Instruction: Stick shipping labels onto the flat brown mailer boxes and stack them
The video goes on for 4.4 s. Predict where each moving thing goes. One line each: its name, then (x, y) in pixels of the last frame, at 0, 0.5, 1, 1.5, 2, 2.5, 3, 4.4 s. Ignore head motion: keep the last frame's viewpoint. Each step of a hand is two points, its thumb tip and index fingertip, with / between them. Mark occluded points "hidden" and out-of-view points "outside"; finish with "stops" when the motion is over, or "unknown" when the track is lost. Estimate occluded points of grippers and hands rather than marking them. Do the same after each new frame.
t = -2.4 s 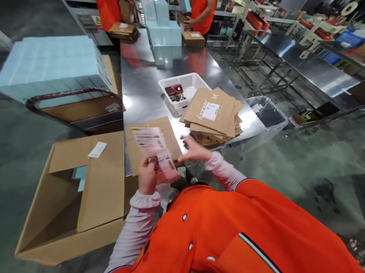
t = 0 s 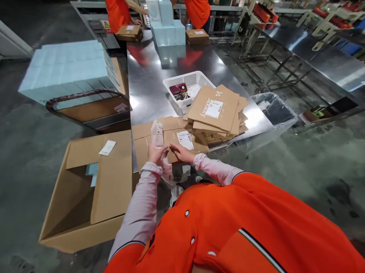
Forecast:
strip of shipping labels: (158, 139) (119, 158) (154, 154) (166, 172) (165, 166) (142, 163) hidden (166, 167)
flat brown mailer box: (171, 140) (159, 148) (216, 111) (218, 111) (218, 111) (218, 111) (218, 111) hidden
flat brown mailer box: hidden hidden (161, 142) (161, 142) (161, 142) (161, 144) (187, 104) (218, 108)
left hand: (169, 146)/(163, 143) (145, 166)/(142, 162) (159, 158)/(158, 159) (160, 161)/(160, 171) (170, 174)/(170, 173) (138, 160)/(140, 162) unknown
right hand: (174, 151)/(167, 146) (189, 146)/(188, 146) (197, 132)/(205, 115) (161, 162)/(164, 162) (155, 139)/(157, 136) (167, 158)/(165, 152) (209, 120)/(217, 109) (155, 138)/(157, 132)

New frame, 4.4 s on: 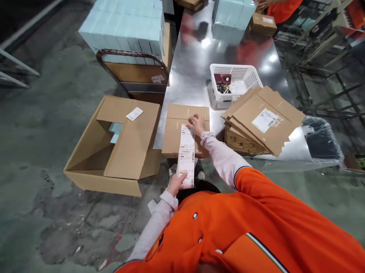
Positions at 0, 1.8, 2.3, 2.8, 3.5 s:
strip of shipping labels: (186, 157) (226, 124) (220, 128) (213, 134) (197, 170)
flat brown mailer box: (185, 130) (252, 117) (267, 118) (286, 121) (286, 121)
stack of flat brown mailer boxes: (259, 127) (243, 127) (251, 127) (262, 127) (262, 127)
left hand: (190, 173)/(188, 172) (237, 102)/(237, 105) unknown

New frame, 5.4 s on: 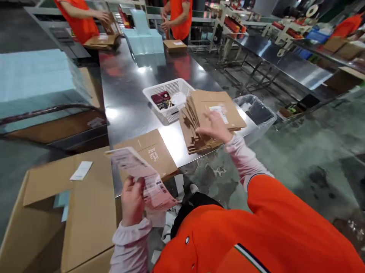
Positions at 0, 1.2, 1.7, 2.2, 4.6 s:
strip of shipping labels: (143, 177) (154, 204) (149, 194) (143, 182) hidden
flat brown mailer box: (145, 155) (145, 155) (145, 158) (216, 105) hidden
flat brown mailer box: hidden hidden hidden (143, 159) (211, 90)
left hand: (146, 177)/(144, 174) (154, 213)/(156, 211) unknown
right hand: (200, 133)/(202, 118) (143, 181)/(136, 170) (163, 161)/(168, 150) (208, 124)/(217, 108) (229, 100)/(235, 92)

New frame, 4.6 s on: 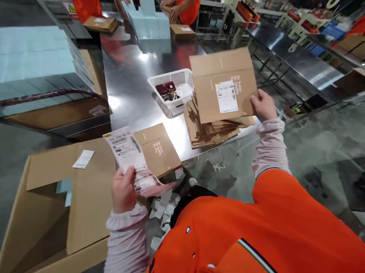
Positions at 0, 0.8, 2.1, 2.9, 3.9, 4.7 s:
strip of shipping labels: hidden (156, 182) (136, 163) (159, 185) (163, 183) (165, 172)
flat brown mailer box: (224, 85) (221, 105) hidden hidden hidden hidden
flat brown mailer box: (153, 152) (153, 152) (213, 86) (233, 98) stops
flat brown mailer box: hidden hidden (153, 152) (153, 152) (153, 152) (152, 133)
right hand: (243, 97)/(249, 89) (149, 170)/(151, 170) (244, 101)/(246, 91) (155, 178)/(157, 174) (147, 151)/(149, 139) (190, 136)/(190, 128)

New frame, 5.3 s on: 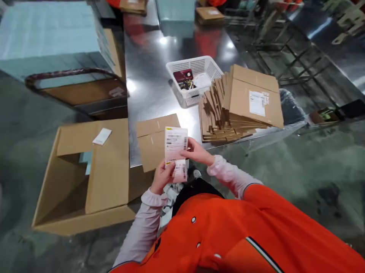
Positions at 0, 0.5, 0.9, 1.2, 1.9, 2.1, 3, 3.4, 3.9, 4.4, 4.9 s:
strip of shipping labels: (176, 153) (168, 168) (174, 184) (144, 166) (147, 143) (162, 148) (167, 166) (156, 179) (155, 164) (154, 144) (164, 163)
flat brown mailer box: (158, 140) (158, 140) (158, 140) (159, 142) (243, 80) (259, 97) (255, 96) (255, 96) (255, 96) hidden hidden
flat brown mailer box: hidden hidden hidden hidden (166, 139) (166, 139) (166, 139) (166, 139) (156, 136) (254, 92) (262, 93)
left hand: (175, 162)/(174, 157) (165, 163)/(163, 170) (175, 187)/(175, 187) (143, 167)/(147, 167) (147, 152)/(147, 142) (165, 157)/(162, 148) (171, 173)/(171, 172) (157, 183)/(159, 184) unknown
right hand: (180, 154)/(180, 140) (162, 160)/(163, 159) (156, 142)/(156, 127) (172, 172)/(167, 168) (280, 97)/(282, 89) (230, 122)/(238, 108) (160, 141)/(161, 138) (163, 173)/(156, 164) (180, 143)/(184, 134) (250, 107)/(263, 95) (161, 155)/(161, 153)

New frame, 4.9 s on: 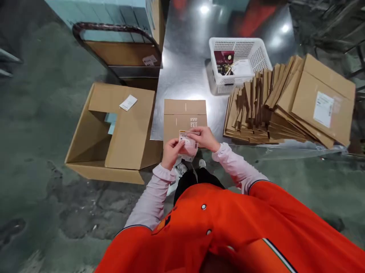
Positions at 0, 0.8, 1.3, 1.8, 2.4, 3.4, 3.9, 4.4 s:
strip of shipping labels: (187, 146) (177, 164) (181, 151) (187, 130) (187, 160) (180, 168) hidden hidden
flat brown mailer box: (185, 122) (185, 122) (184, 120) (330, 90) (320, 98) (320, 98) (320, 98) hidden
flat brown mailer box: hidden hidden hidden (186, 124) (186, 124) (186, 124) (182, 122) (324, 93)
left hand: (185, 140)/(183, 141) (176, 169)/(176, 171) unknown
right hand: (186, 137)/(186, 134) (177, 140)/(176, 130) (200, 132)/(207, 125) (355, 103)/(364, 100) (184, 151)/(183, 148) (178, 144)/(176, 132) (201, 134)/(206, 127) (341, 107)/(348, 104)

